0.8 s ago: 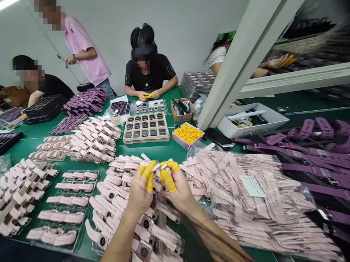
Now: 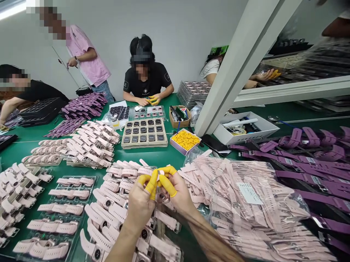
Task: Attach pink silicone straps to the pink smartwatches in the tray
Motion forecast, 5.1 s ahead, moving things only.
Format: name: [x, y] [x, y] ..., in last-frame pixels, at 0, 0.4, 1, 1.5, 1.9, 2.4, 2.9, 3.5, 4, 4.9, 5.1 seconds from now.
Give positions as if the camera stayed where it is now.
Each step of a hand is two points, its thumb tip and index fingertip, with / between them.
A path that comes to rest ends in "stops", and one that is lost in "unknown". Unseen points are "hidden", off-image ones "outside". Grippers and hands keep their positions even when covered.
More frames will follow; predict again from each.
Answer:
pink smartwatch with strap: [160, 177] [155, 186] [140, 188] [135, 187] [134, 187] [152, 187] [154, 188] [148, 182] [153, 187] [156, 190] [157, 192]
left hand: [153, 186]/[158, 173] [155, 190]/[156, 172] [125, 176]/[131, 170] [117, 174]/[122, 170] [120, 175]/[125, 169] [157, 195]/[157, 176] [144, 186]/[143, 168] [141, 186]/[148, 189] [150, 184]/[147, 190] [151, 187]/[149, 196] [153, 189]/[148, 197]
right hand: [160, 176]/[157, 173] [154, 183]/[150, 174] [148, 193]/[145, 186] [148, 192]/[146, 184] [147, 195]/[145, 190] [155, 186]/[154, 185] [156, 193]/[150, 184] [155, 192]/[151, 183] [159, 190]/[152, 181] [157, 196]/[154, 184] [155, 199]/[152, 188]

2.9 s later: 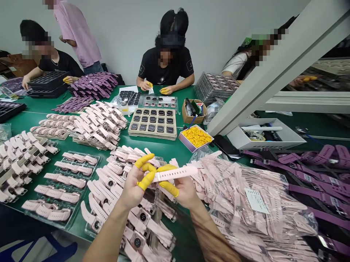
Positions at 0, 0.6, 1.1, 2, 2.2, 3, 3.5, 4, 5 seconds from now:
pink smartwatch with strap: [161, 177] [156, 170] [160, 176] [163, 179] [164, 181] [158, 187] [158, 188] [160, 186] [146, 191]
left hand: [152, 174]/[152, 156] [150, 173]/[155, 177] [158, 173]/[153, 178] [159, 175]/[154, 183] [160, 177]/[153, 185] [157, 183]/[152, 176] [163, 186]/[150, 178] [163, 183]/[154, 177] [114, 181]/[117, 182]
right hand: [163, 183]/[157, 173] [162, 181]/[157, 171] [167, 180]/[160, 170] [165, 185]/[161, 173] [162, 188]/[159, 177] [163, 195]/[158, 183] [159, 195]/[156, 184] [158, 190]/[157, 181] [152, 199]/[159, 200]

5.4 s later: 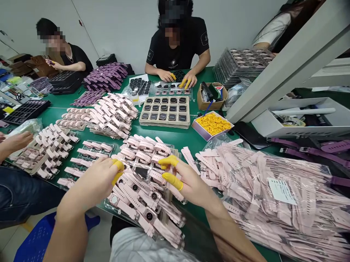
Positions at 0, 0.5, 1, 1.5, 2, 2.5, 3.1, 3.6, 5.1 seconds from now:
pink smartwatch with strap: hidden [132, 175] [146, 188] [150, 177] [183, 156] [177, 158] [178, 162] [178, 159] [157, 155]
left hand: [115, 172]/[120, 177] [111, 174]/[114, 173] [113, 197]/[126, 193] [114, 155]/[108, 156] [170, 159]/[180, 152] [166, 160]/[172, 155] [166, 162]/[173, 165] [170, 162]/[177, 148] [139, 139]/[144, 139]
right hand: [160, 178]/[158, 167] [168, 171]/[167, 180] [153, 187]/[153, 164] [182, 209]/[173, 197] [183, 156]/[178, 154] [172, 158]/[171, 149] [171, 162]/[172, 155] [173, 158]/[174, 151] [165, 162]/[165, 155]

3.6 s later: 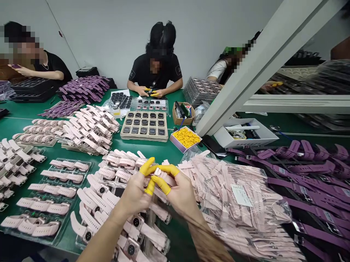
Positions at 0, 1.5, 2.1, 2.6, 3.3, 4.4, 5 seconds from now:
pink smartwatch with strap: [159, 177] [139, 174] [137, 172] [137, 174] [142, 170] [149, 177] [153, 178]
left hand: [152, 180]/[158, 165] [120, 158]/[125, 157] [123, 158]/[125, 159] [128, 160]/[129, 161] [134, 170]/[138, 163] [141, 177]/[144, 184] [145, 173]/[144, 180]
right hand: [154, 176]/[155, 168] [147, 180]/[147, 172] [148, 183]/[151, 181] [147, 185]/[145, 181] [149, 181]/[148, 178] [155, 184]/[150, 175] [157, 185]/[153, 173]

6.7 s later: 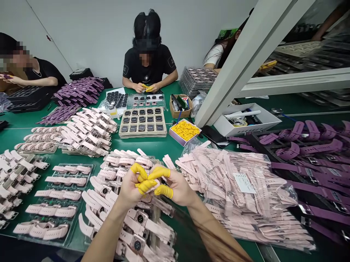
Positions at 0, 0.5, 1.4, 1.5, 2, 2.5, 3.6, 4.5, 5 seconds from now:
pink smartwatch with strap: [151, 185] [148, 183] [120, 195] [121, 195] [123, 194] [121, 196] hidden hidden hidden
pink smartwatch with strap: [105, 191] [105, 191] [105, 191] [105, 191] [105, 191] [105, 191] [127, 202] [144, 185] [159, 167]
left hand: [154, 181]/[142, 179] [146, 179]/[144, 173] [123, 192]/[125, 191] [125, 191]/[127, 190] [126, 193]/[127, 192] [119, 190]/[122, 184] [100, 203]/[103, 206] [134, 150]/[133, 154] [148, 172]/[156, 157]
right hand: [157, 193]/[149, 181] [155, 190]/[148, 180] [157, 186]/[152, 163] [156, 186]/[151, 165] [160, 182]/[155, 164] [159, 183]/[154, 167] unknown

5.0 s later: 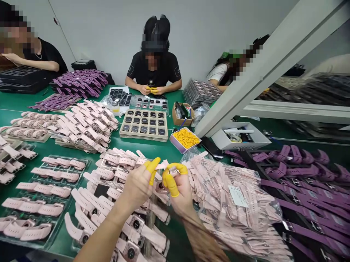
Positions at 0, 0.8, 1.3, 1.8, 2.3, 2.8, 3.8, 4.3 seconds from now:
pink smartwatch with strap: [166, 171] [161, 174] [162, 178] [142, 169] [143, 168] [143, 169] [158, 175] [150, 172]
left hand: [151, 175]/[161, 160] [151, 175]/[163, 160] [158, 181]/[166, 170] [129, 154]/[135, 152] [131, 153]/[134, 151] [135, 154]/[138, 152] [150, 170]/[148, 157] [142, 165]/[145, 173]
right hand: [167, 174]/[166, 168] [161, 172]/[162, 168] [158, 173]/[158, 167] [151, 178]/[150, 169] [155, 179]/[156, 177] [153, 181]/[150, 175] [158, 180]/[154, 171] [157, 178]/[153, 170]

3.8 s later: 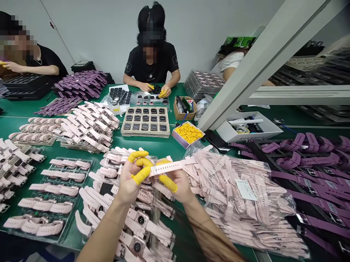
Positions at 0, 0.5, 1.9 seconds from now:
pink smartwatch with strap: [159, 172] [150, 170] [160, 181]
left hand: [149, 167]/[147, 155] [140, 163]/[146, 171] [162, 180]/[153, 173]
right hand: [159, 177]/[154, 169] [158, 175]/[154, 167] [166, 188]/[160, 176]

